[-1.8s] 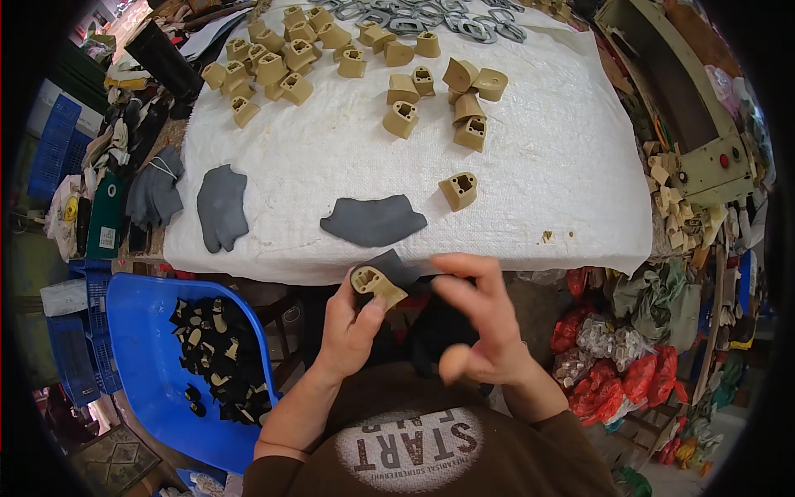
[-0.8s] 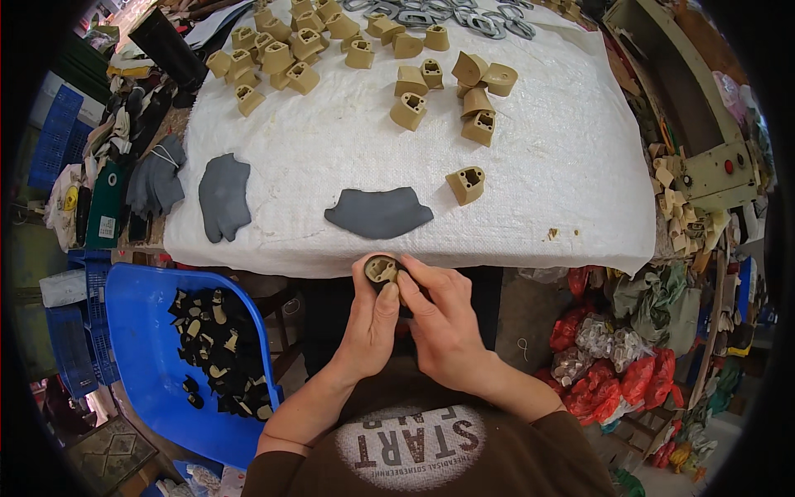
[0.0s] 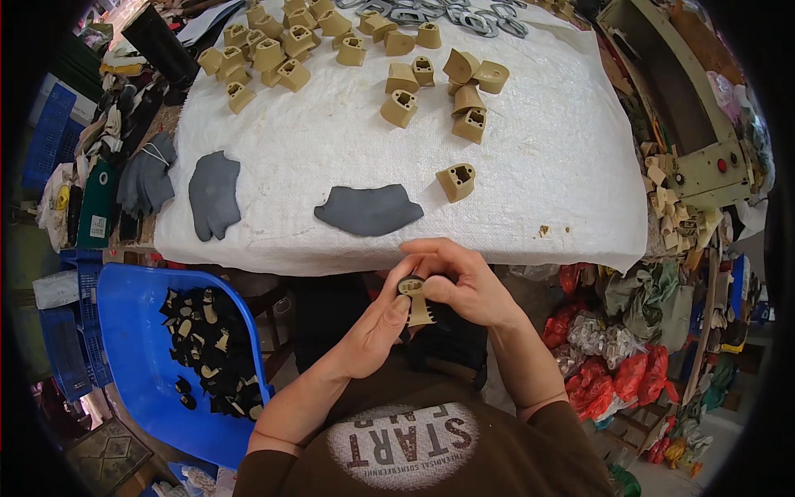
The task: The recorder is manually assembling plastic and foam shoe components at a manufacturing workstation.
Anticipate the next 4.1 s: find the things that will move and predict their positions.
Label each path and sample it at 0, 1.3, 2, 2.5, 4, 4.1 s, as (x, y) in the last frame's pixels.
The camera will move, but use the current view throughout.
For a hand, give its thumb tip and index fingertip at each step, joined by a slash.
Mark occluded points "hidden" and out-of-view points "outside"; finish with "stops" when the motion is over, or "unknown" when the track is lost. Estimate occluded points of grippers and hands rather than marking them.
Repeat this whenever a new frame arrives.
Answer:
tan plastic shoe heel: (415, 302) (420, 298) (408, 307) (417, 319) (397, 294) (403, 297)
dark gray foam heel cover: (436, 309) (397, 301) (396, 302) (402, 310) (391, 275) (397, 278)
left hand: (402, 297)/(418, 257) (379, 298)/(407, 248) (399, 297)/(416, 268) (414, 320)/(421, 275) (389, 294)/(392, 246) (394, 298)/(400, 249)
right hand: (422, 286)/(408, 249) (409, 334)/(399, 276) (418, 291)/(395, 286) (409, 289)/(393, 300) (431, 276)/(412, 253) (433, 269)/(413, 253)

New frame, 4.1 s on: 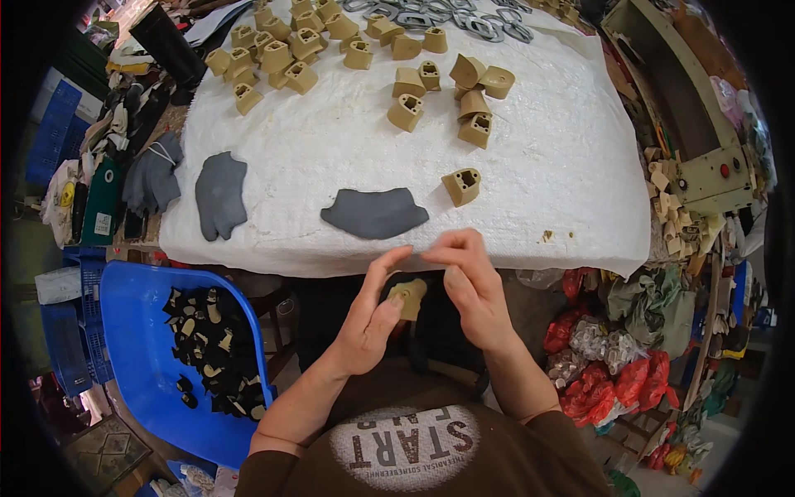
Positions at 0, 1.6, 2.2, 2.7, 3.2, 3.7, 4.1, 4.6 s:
tan plastic shoe heel: (462, 186) (462, 186) (462, 186) (462, 186) (465, 172) (493, 186) (410, 297) (407, 295)
dark gray foam heel cover: (374, 212) (374, 212) (360, 216) (451, 190) (375, 243) (376, 252) (373, 265) (365, 277)
left hand: (399, 300)/(405, 251) (198, 349)/(181, 341) (353, 274)/(353, 260) (372, 253)/(370, 228) (370, 242)/(395, 223) (358, 252)/(391, 235) (361, 272)/(387, 240) (370, 285)/(392, 250)
right hand: (437, 272)/(418, 256) (420, 230)/(419, 209) (387, 209)/(390, 206) (462, 205)/(463, 203) (444, 199)/(466, 169) (483, 194)/(511, 170) (403, 325)/(424, 276) (399, 320)/(421, 277)

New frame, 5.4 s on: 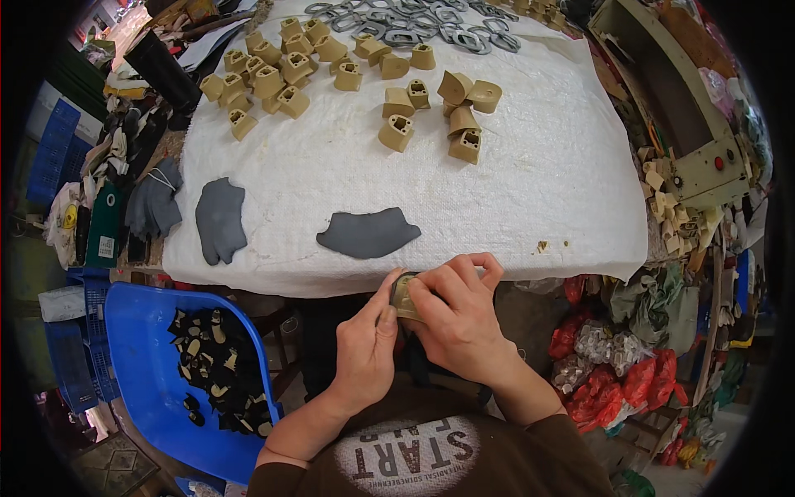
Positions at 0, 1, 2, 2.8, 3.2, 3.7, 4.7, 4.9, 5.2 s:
tan plastic shoe heel: (407, 298) (420, 308) (386, 304) (386, 292) (407, 316) (404, 308) (425, 315) (418, 316) (408, 317)
dark gray foam heel cover: (396, 288) (445, 311) (371, 314) (378, 304) (424, 314) (424, 307) (404, 317) (399, 309) (391, 313)
left hand: (391, 308)/(393, 273) (392, 317)/(396, 289) (390, 319)/(393, 295) (400, 302)/(386, 281) (397, 319)/(410, 271) (383, 293)/(419, 275) (398, 328)/(420, 286) (402, 310)/(417, 279) (399, 318)/(410, 295)
right hand: (415, 318)/(412, 291) (410, 333)/(418, 294) (408, 363)/(403, 314) (414, 332)/(405, 296) (433, 313)/(422, 276) (423, 305)/(415, 271) (418, 351)/(401, 296) (406, 343)/(396, 294) (411, 325)/(385, 300)

